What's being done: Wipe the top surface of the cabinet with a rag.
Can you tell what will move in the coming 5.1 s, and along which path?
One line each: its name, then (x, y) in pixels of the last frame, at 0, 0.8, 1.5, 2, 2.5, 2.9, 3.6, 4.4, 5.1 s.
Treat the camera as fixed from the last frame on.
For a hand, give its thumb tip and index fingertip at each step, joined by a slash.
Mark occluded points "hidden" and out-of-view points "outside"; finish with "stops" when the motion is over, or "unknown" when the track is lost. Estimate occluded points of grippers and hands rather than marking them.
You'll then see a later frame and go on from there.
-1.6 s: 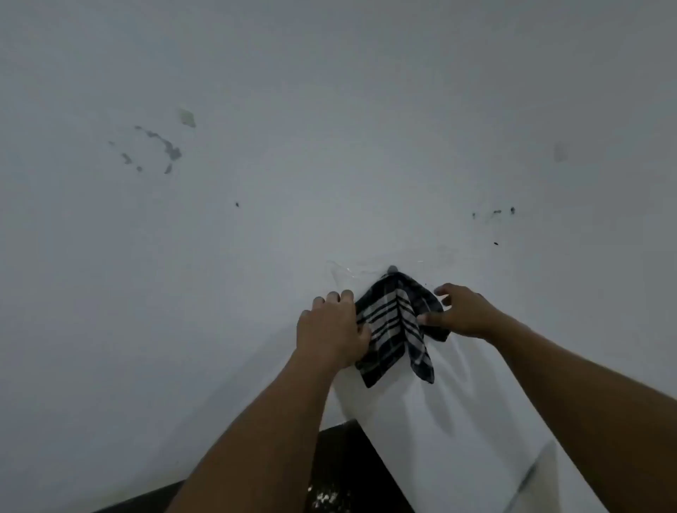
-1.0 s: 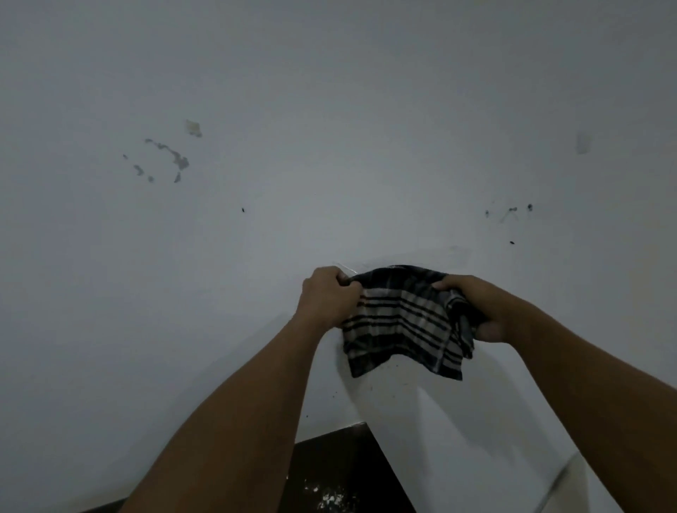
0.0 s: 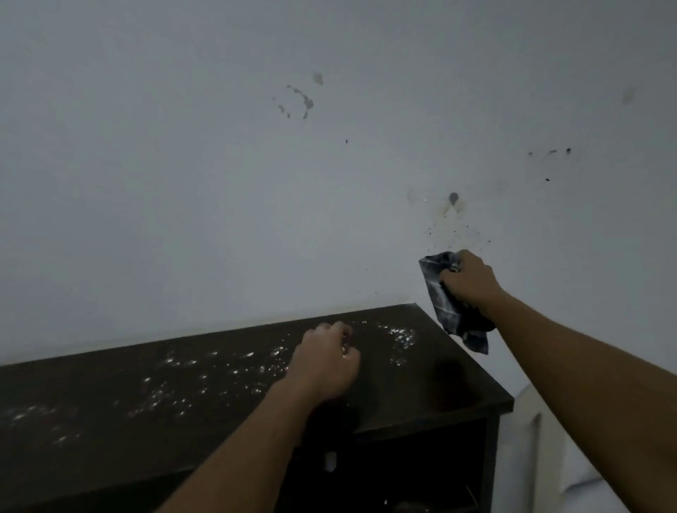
black and white plaid rag: (453, 298) (355, 333) (316, 330) (404, 313) (356, 325) (245, 350) (292, 362) (264, 329) (280, 344)
left hand: (354, 347)/(350, 332) (318, 370)/(298, 359) (311, 369)/(294, 354) (309, 370)/(296, 356) (197, 396)/(184, 377) (189, 402)/(184, 381) (171, 407)/(161, 386) (167, 400)/(156, 370) (78, 422)/(59, 395)
right hand: (447, 277)/(452, 271) (363, 334)/(365, 342) (323, 330)/(328, 335) (406, 314)/(407, 317) (357, 331)/(356, 334) (247, 353)/(247, 356) (281, 369)/(292, 368) (261, 332)/(268, 332) (269, 356)/(285, 353)

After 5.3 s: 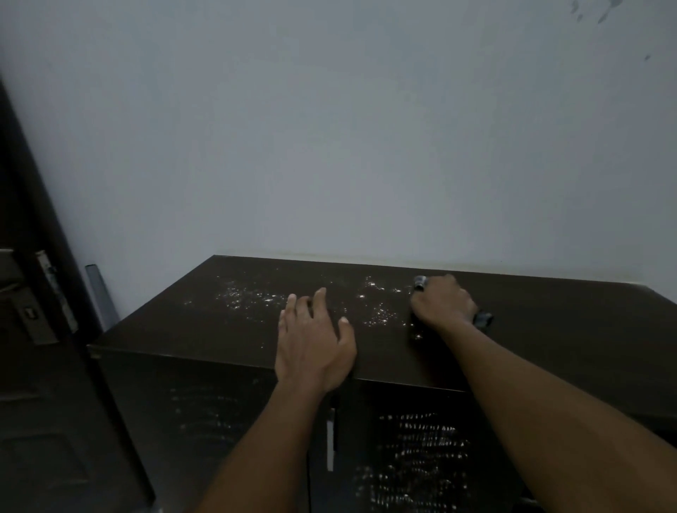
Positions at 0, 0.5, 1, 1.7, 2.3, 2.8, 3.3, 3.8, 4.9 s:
black and white plaid rag: (421, 288) (407, 257) (352, 274) (357, 283) (312, 257) (237, 269) (241, 258) (201, 287) (292, 292)
left hand: (341, 314)/(317, 284) (334, 315)/(311, 285) (331, 316)/(306, 284) (200, 303)/(184, 277) (192, 305)/(179, 274) (191, 306)/(175, 271) (157, 299)/(140, 272) (154, 304)/(135, 272) (163, 307)/(146, 278)
right hand: (421, 293)/(429, 296) (411, 256)/(411, 263) (361, 274)/(351, 279) (356, 285)/(362, 294) (314, 259)/(316, 266) (245, 267)/(237, 273) (246, 254)/(238, 258) (208, 281)/(199, 292) (295, 291)/(299, 305)

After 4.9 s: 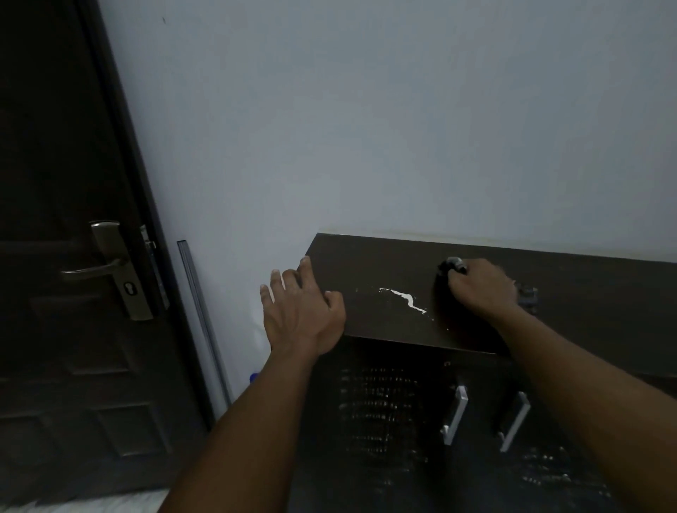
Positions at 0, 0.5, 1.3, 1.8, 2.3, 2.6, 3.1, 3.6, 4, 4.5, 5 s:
black and white plaid rag: (451, 273) (423, 256) (575, 253) (511, 244) (378, 257) (372, 285) (482, 272) (404, 257) (474, 274) (390, 269) (261, 264)
left hand: (330, 287)/(302, 256) (330, 289)/(303, 256) (492, 298)/(465, 256) (402, 289)/(375, 255) (322, 288)/(293, 263) (323, 291)/(293, 266) (326, 293)/(296, 269) (326, 295)/(297, 270) (322, 296)/(298, 274) (320, 359)/(291, 341) (305, 376)/(286, 347)
right hand: (457, 273)/(459, 287) (432, 248)/(421, 258) (579, 254)/(583, 259) (521, 247)/(513, 252) (388, 256)/(379, 266) (382, 280)/(369, 290) (479, 275)/(484, 290) (409, 250)/(407, 263) (471, 277)/(476, 293) (381, 267)/(393, 285) (255, 247)/(266, 257)

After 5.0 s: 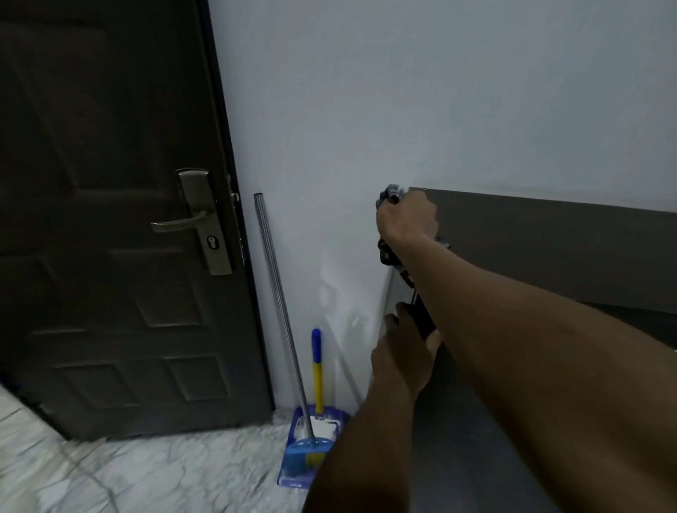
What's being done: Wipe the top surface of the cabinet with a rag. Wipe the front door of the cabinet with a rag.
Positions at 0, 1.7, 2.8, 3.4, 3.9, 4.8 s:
black and white plaid rag: (390, 217) (655, 205) (378, 233) (475, 301) (458, 367) (477, 412)
left hand: (435, 331)/(402, 304) (489, 303)/(441, 251) (409, 334)/(404, 326) (404, 334)/(398, 315) (399, 365)/(391, 337) (393, 417)/(381, 394)
right hand: (388, 198)/(394, 210) outside/(674, 190) (375, 230)/(375, 236) (446, 330)/(452, 294) (441, 384)/(438, 362) (468, 421)/(468, 403)

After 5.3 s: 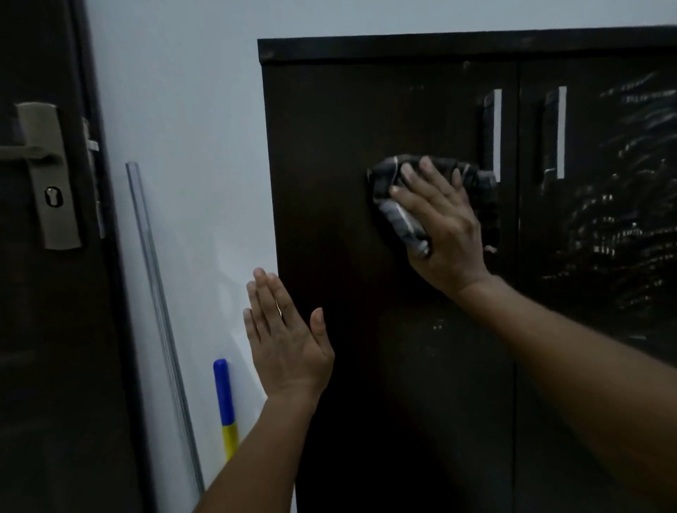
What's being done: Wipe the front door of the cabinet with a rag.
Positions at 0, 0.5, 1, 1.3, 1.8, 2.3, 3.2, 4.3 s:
black and white plaid rag: (423, 197) (458, 348) (468, 266) (518, 221) (508, 105) (503, 233) (568, 175) (436, 197)
left hand: (314, 307)/(269, 275) (357, 277)/(306, 238) (374, 291)/(329, 248) (411, 251)/(362, 200) (422, 262)/(367, 202) (423, 262)/(368, 200) (458, 262)/(397, 194) (390, 357)/(358, 300)
right hand: (409, 222)/(402, 188) (446, 369)/(426, 340) (445, 290)/(453, 242) (513, 239)/(511, 201) (477, 133)/(476, 105) (477, 270)/(472, 249) (541, 208)/(554, 167) (411, 225)/(415, 170)

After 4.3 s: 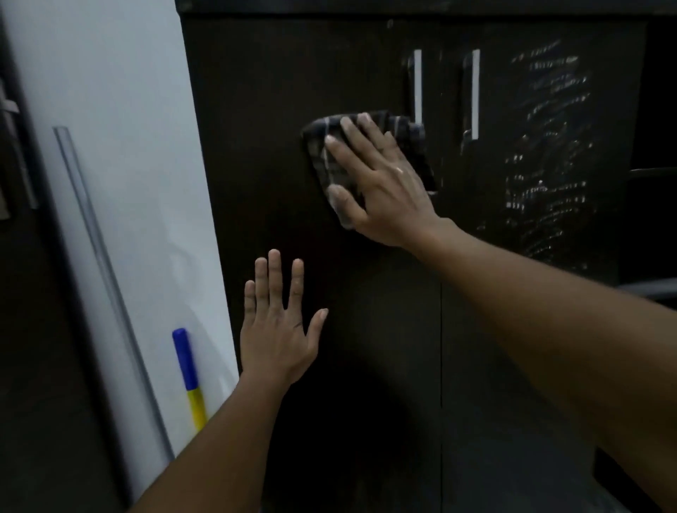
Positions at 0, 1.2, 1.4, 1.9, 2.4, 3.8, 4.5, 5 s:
black and white plaid rag: (358, 159) (417, 505) (409, 329) (463, 94) (530, 74) (563, 241) (513, 243) (560, 209)
left hand: (325, 310)/(294, 259) (323, 461)/(304, 411) (358, 342)/(340, 293) (428, 240)/(405, 171) (451, 266)/(451, 170) (476, 268)/(477, 154) (474, 322)/(437, 240) (488, 356)/(467, 269)
right hand: (335, 185)/(338, 132) outside/(380, 512) (423, 347)/(414, 311) (471, 82)/(470, 41) (534, 72)/(553, 33) (541, 254)/(549, 215) (482, 255)/(483, 224) (552, 217)/(553, 187)

